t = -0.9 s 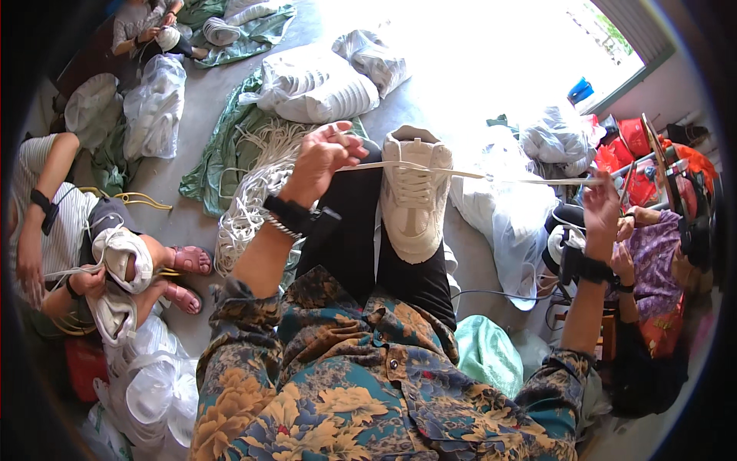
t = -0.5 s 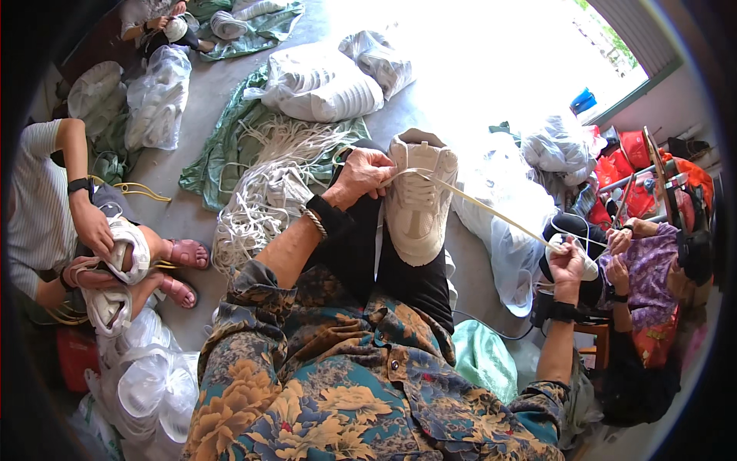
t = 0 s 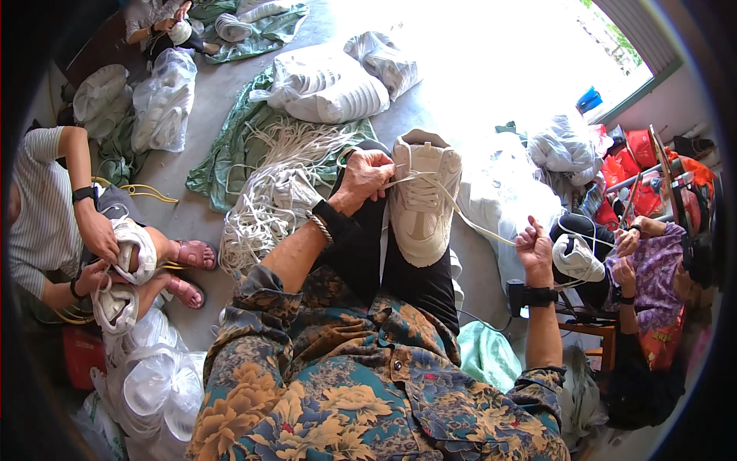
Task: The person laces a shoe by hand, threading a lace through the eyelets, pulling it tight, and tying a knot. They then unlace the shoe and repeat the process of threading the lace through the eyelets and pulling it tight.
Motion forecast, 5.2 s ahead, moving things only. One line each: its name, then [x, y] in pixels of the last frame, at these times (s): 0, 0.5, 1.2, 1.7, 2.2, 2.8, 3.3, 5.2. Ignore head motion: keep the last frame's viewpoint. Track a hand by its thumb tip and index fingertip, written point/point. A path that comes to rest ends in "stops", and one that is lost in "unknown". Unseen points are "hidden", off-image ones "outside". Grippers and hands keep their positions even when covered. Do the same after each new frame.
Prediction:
white shoelace: [424, 177] [425, 179] [424, 180] [421, 180] [428, 183] [437, 190] [411, 168] [422, 176]
left hand: [397, 167]/[396, 172] [400, 165]/[399, 171] [401, 157]/[407, 149] [392, 158]/[401, 155] [411, 167]/[408, 159] [436, 164]/[434, 163] [333, 150]/[331, 154] [395, 157]/[395, 162]
right hand: [536, 219]/[529, 216] [461, 181]/[451, 189] [449, 170]/[451, 174] [447, 166]/[447, 156] [447, 172]/[446, 163] [446, 177]/[450, 167] [446, 161]/[443, 153] [509, 152]/[500, 150]

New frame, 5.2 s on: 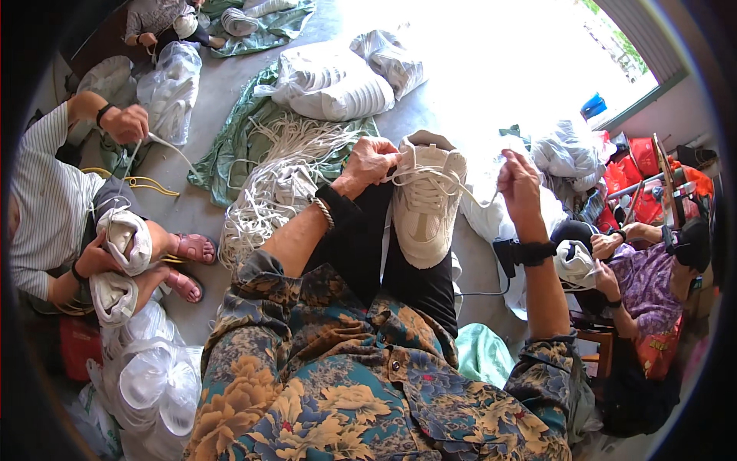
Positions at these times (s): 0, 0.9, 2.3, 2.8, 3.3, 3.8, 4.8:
white sneaker upper: [426, 203] [425, 202] [428, 205] [428, 203] [427, 203] [428, 201] [453, 171]
white shoelace: [426, 176] [416, 177] [438, 186] [439, 182] [439, 185] [431, 171] [462, 160]
left hand: [399, 156]/[399, 161] [399, 155]/[395, 157] [437, 155]/[443, 155] [437, 154]/[445, 152] [430, 155]/[432, 151] [399, 146]/[388, 149] [406, 189]/[404, 193]
right hand: [514, 155]/[505, 152] [419, 158]/[416, 157] [459, 168]/[457, 170] [457, 167]/[458, 157] [454, 167]/[452, 154] [469, 148]/[459, 144] [484, 173]/[486, 158]

